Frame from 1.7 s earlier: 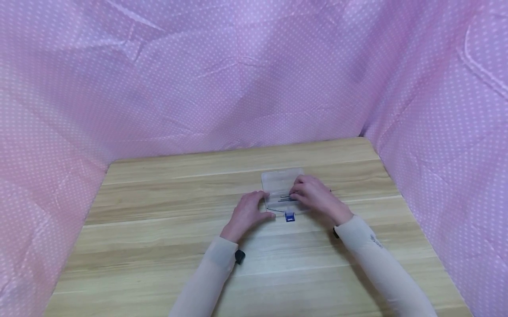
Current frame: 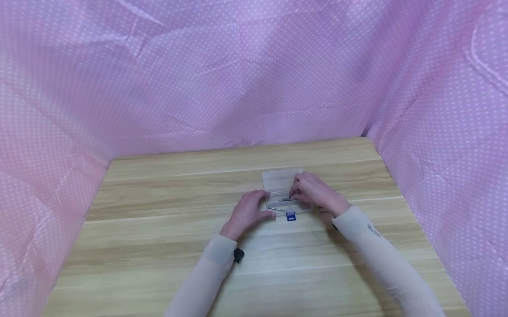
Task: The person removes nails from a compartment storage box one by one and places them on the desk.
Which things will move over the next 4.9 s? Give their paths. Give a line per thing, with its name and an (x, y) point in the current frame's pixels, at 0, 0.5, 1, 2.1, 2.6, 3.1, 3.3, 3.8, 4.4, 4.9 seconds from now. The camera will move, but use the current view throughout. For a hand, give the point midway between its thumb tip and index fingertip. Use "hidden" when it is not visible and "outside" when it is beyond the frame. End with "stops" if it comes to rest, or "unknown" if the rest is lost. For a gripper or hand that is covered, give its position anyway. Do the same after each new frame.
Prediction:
thin dark metal nail: (287, 199) (288, 199) (292, 200) (293, 197) (299, 194) (307, 192) (312, 194) (321, 197) (329, 200) (330, 206)
right hand: (290, 200) (291, 201) (293, 201) (298, 195) (305, 193) (314, 194) (318, 195) (326, 197) (335, 202) (337, 209)

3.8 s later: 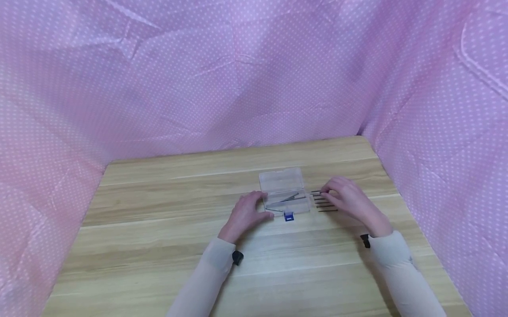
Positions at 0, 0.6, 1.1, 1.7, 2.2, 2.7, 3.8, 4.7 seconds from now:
thin dark metal nail: (317, 195) (324, 199) (326, 205) (326, 210) (327, 212) stops
right hand: (322, 195) (331, 200) (333, 207) (332, 214) (331, 215) (332, 216) (330, 210) (311, 198)

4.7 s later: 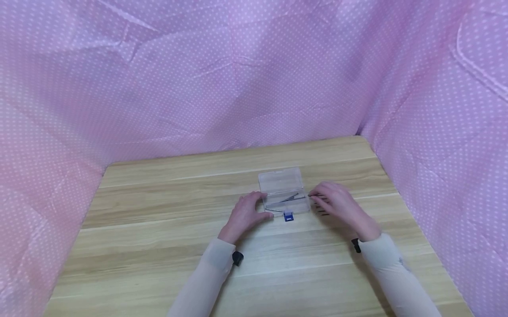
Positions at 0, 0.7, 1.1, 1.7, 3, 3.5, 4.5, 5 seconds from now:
right hand: (311, 198) (295, 197) (291, 196) (289, 198) (288, 200) (288, 200) (293, 197) (297, 196)

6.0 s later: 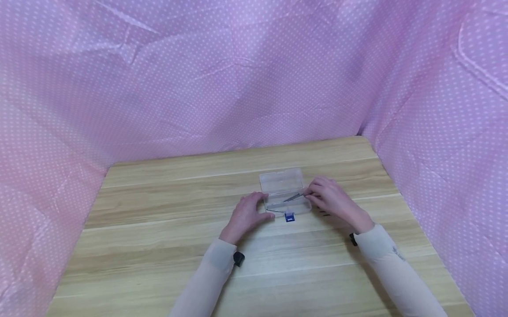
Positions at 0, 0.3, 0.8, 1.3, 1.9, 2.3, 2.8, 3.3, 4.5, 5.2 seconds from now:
thin dark metal nail: (300, 196) (303, 198) (309, 201) (316, 204) (323, 208) (326, 211) (329, 213) (331, 216) stops
right hand: (305, 198) (310, 200) (316, 202) (322, 205) (330, 209) (333, 211) (336, 214) stops

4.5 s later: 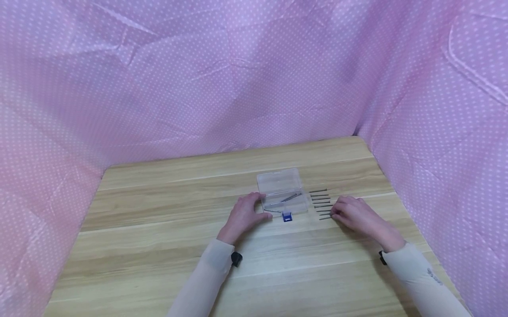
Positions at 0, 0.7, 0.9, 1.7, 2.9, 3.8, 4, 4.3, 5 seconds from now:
right hand: (333, 218) (334, 216) (334, 213) (321, 200) (299, 195) (291, 197) stops

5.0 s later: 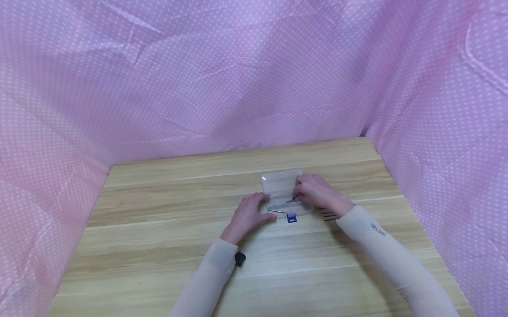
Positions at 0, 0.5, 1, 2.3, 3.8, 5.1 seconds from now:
thin dark metal nail: (294, 200) (294, 200) (295, 200) (303, 192) (317, 187) (321, 189)
right hand: (294, 201) (295, 200) (296, 201) (306, 192) (319, 188) (322, 188)

